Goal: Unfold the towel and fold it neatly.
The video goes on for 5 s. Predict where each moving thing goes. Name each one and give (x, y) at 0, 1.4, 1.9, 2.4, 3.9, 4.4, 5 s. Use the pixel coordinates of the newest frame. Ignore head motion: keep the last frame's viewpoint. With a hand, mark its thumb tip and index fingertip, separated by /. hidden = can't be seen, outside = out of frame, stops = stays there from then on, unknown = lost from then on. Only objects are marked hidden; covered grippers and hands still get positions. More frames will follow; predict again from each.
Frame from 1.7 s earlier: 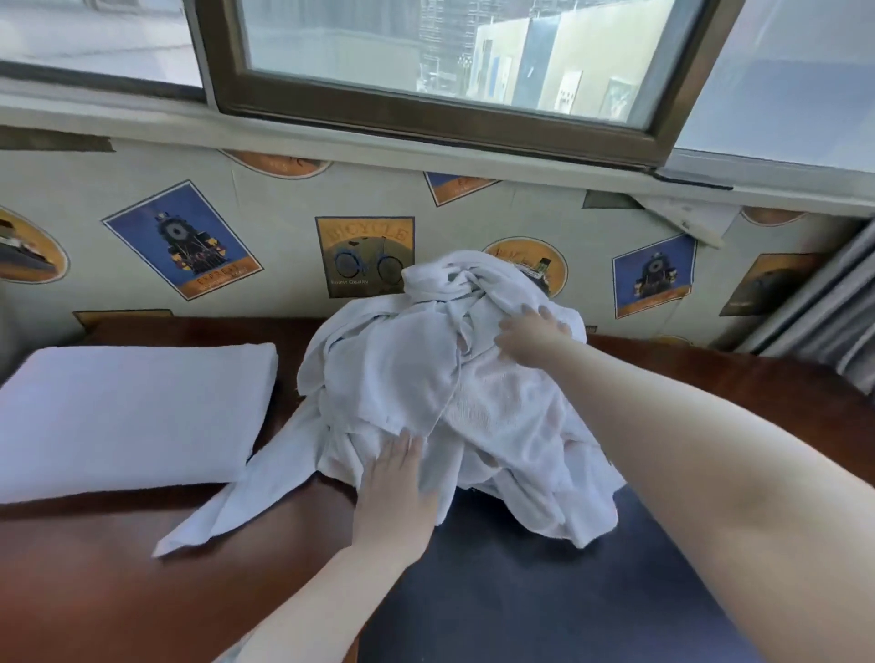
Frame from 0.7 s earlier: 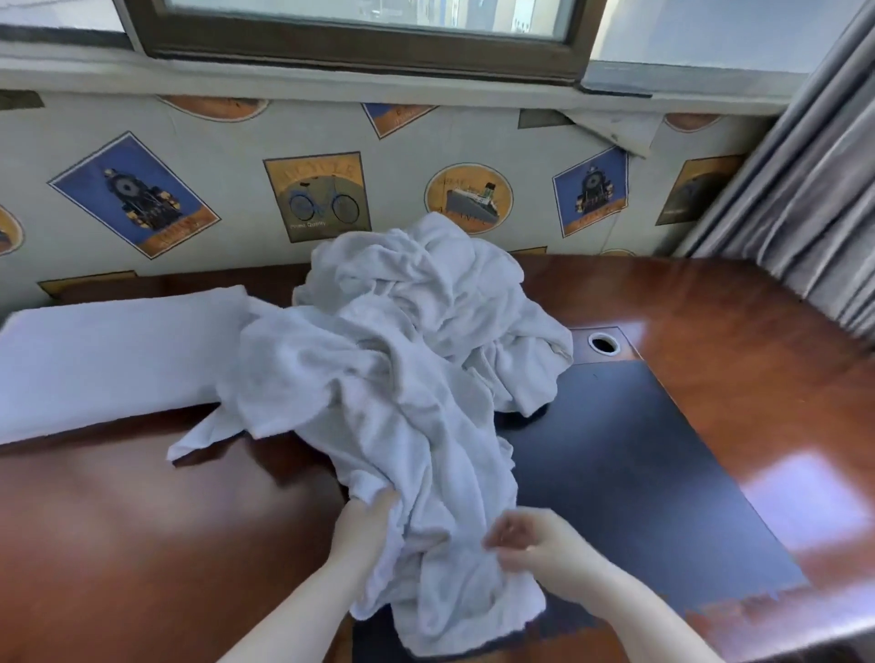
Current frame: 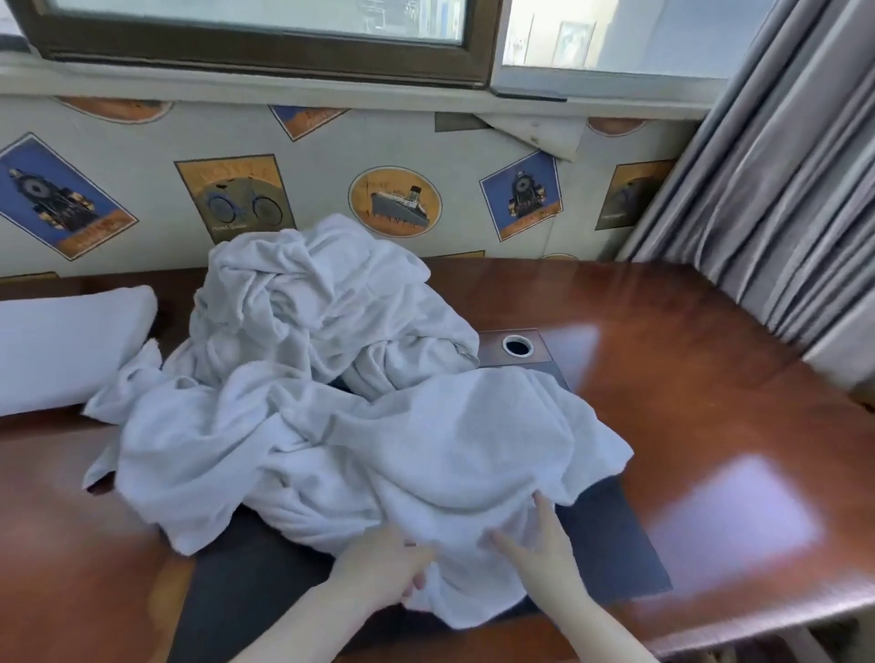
white bath towel: (369, 458) (368, 470) (463, 453) (572, 454) (582, 415) (547, 428) (620, 436)
left hand: (438, 550)/(412, 590) (412, 463)/(439, 465) (553, 392)/(552, 382) (630, 366)/(611, 362) (587, 360)/(596, 343) (635, 493)/(609, 430) (682, 496)/(656, 455)
right hand: (487, 531)/(521, 489) (489, 458)/(515, 465) (618, 380)/(634, 378) (719, 351)/(770, 379) (642, 333)/(650, 304) (768, 484)/(801, 471) (858, 468)/outside

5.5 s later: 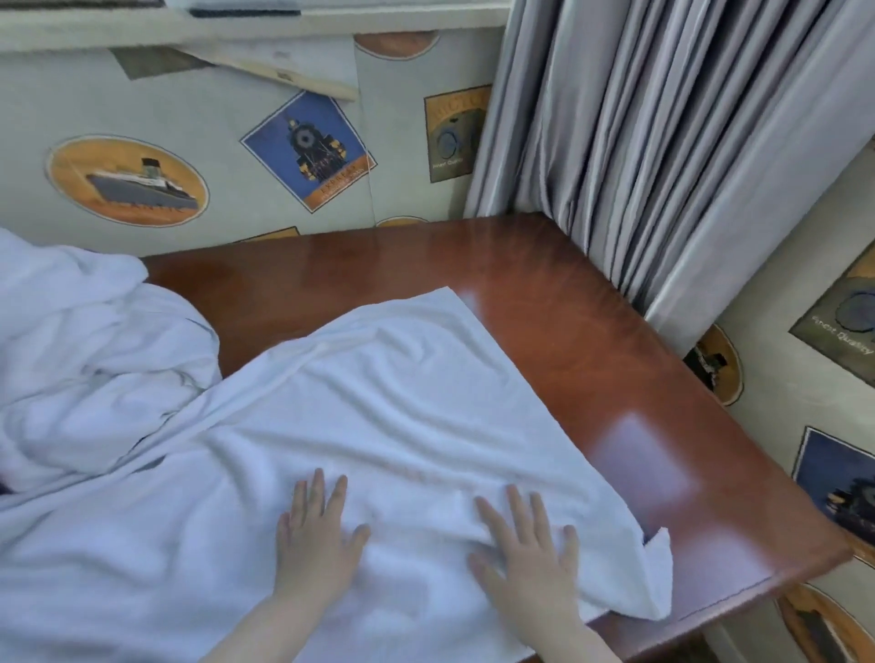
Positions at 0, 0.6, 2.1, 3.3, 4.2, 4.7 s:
white bath towel: (260, 513) (208, 525) (44, 589) outside outside outside
left hand: (365, 515)/(337, 463) (326, 506)/(294, 442) outside outside outside outside
right hand: (473, 552)/(485, 490) (322, 446)/(314, 406) (83, 661)/(79, 632) outside outside outside

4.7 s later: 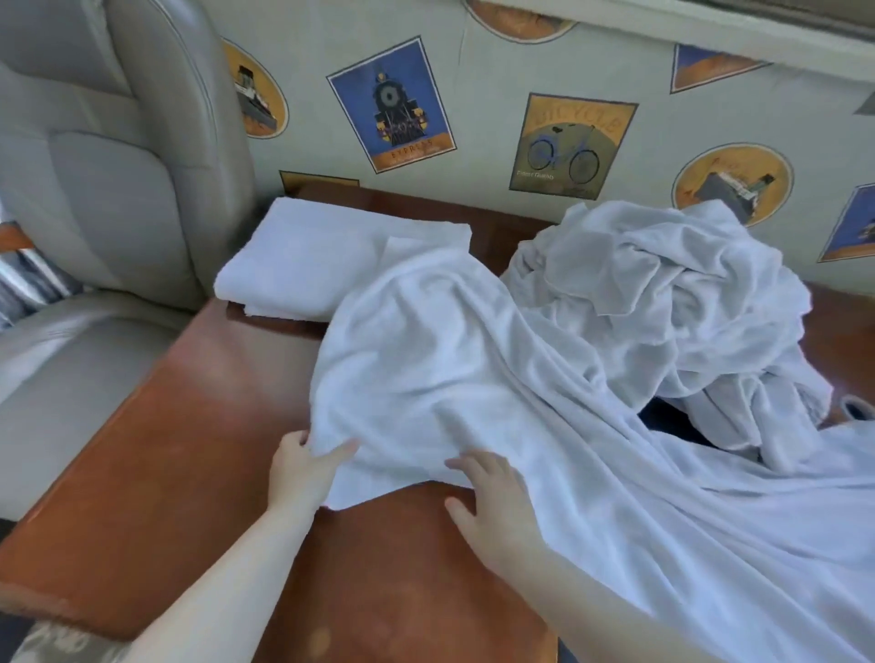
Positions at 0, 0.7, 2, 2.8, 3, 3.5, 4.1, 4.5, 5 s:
white bath towel: (615, 478) (648, 545) (513, 542) (489, 438) (498, 438) (513, 444) (417, 501) (457, 515) (495, 514)
left hand: (357, 435)/(321, 434) (254, 492)/(242, 485) (361, 421)/(368, 378) (404, 230)/(395, 221) (390, 240)/(397, 205) (319, 403)/(312, 366) (198, 451)/(183, 403) (197, 438)/(194, 389) (247, 377)/(266, 364)
right hand: (450, 494)/(446, 454) (399, 587)/(398, 571) (497, 417)/(517, 386) (504, 258)/(504, 251) (511, 231)/(503, 224) (330, 446)/(345, 398) (85, 602)/(139, 512) (113, 609)/(99, 613) (237, 532)/(234, 523)

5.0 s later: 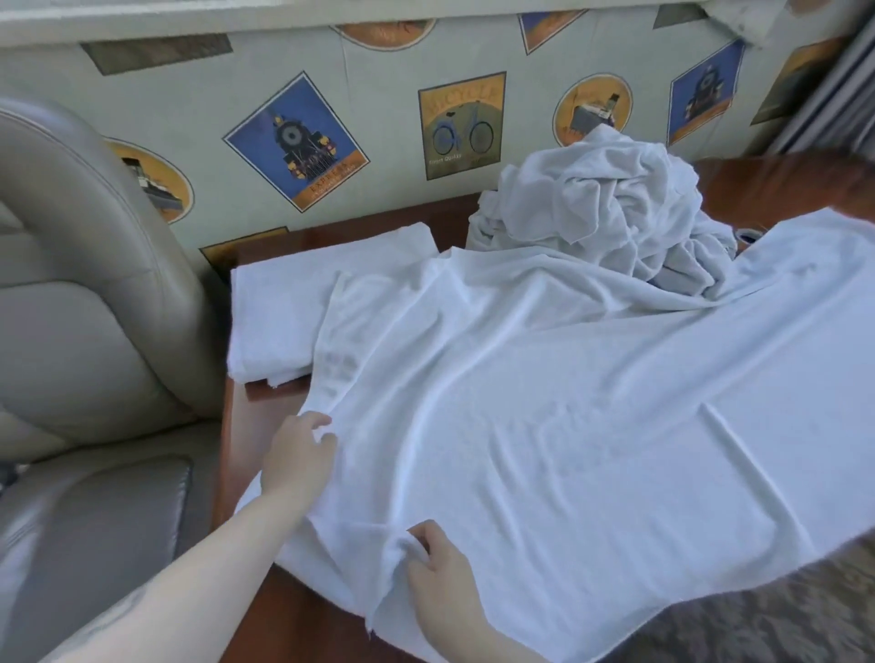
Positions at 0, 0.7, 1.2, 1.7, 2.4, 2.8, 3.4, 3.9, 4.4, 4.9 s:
white bath towel: (602, 417) (538, 399) (596, 431) (782, 430) (870, 373) outside outside outside outside outside
left hand: (324, 434)/(329, 417) (352, 332)/(325, 322) (383, 364)/(391, 369) (529, 334)/(524, 334) (800, 170)/(807, 174) outside outside outside outside outside
right hand: (412, 557)/(406, 551) (371, 568)/(377, 533) (440, 597)/(451, 558) (669, 518)/(632, 508) outside outside outside outside outside outside

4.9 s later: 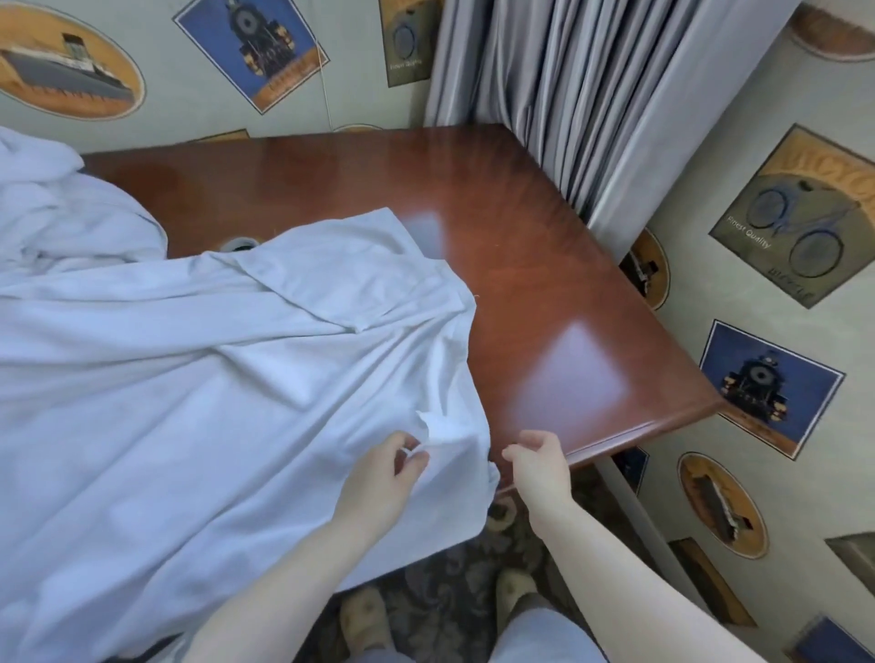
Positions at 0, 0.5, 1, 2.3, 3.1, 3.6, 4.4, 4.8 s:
white bath towel: (232, 403) (280, 438) (326, 448) (354, 428) (335, 433) (273, 430) (282, 422) (220, 422)
left hand: (428, 451)/(419, 462) (427, 395)/(434, 409) (477, 340)/(493, 363) (575, 433)/(576, 393) (544, 404)/(525, 422) (465, 416)/(433, 434) (255, 595)/(249, 596) outside
right hand: (507, 449)/(516, 432) (495, 420)/(534, 432) (534, 436)/(550, 449) (566, 407)/(568, 392) (539, 383)/(565, 395) (538, 292)/(542, 304) (402, 367)/(389, 363) (281, 486)/(256, 505)

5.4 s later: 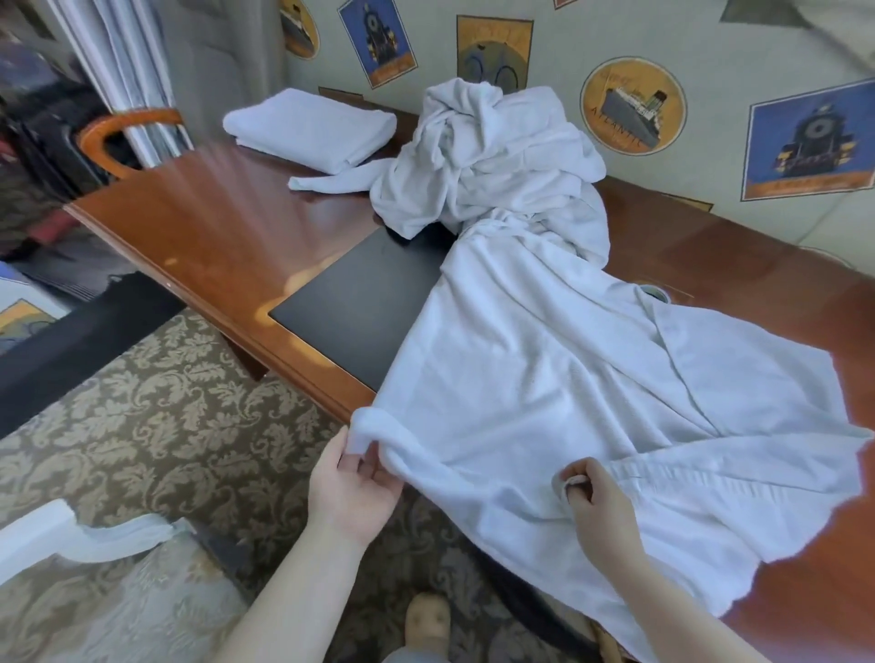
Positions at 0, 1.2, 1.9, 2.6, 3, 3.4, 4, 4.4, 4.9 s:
white bath towel: (595, 417) (680, 412) (690, 410) (687, 406) (678, 398) (680, 395) (663, 408) (647, 414) (618, 394)
left hand: (355, 426)/(380, 423) (549, 379)/(538, 385) (548, 385)/(503, 372) (550, 384)/(557, 382) (527, 391)/(544, 375) (529, 366)/(554, 356) (563, 358)/(585, 345) (568, 345)/(580, 358) (599, 291)/(617, 295)
right hand: (579, 492)/(563, 489) (576, 374)/(546, 365) (572, 362)/(554, 358) (573, 378)/(558, 368) (578, 377)/(567, 369) (581, 372)/(568, 366) (582, 364)/(602, 337) (590, 358)/(616, 342) (646, 490)/(655, 466)

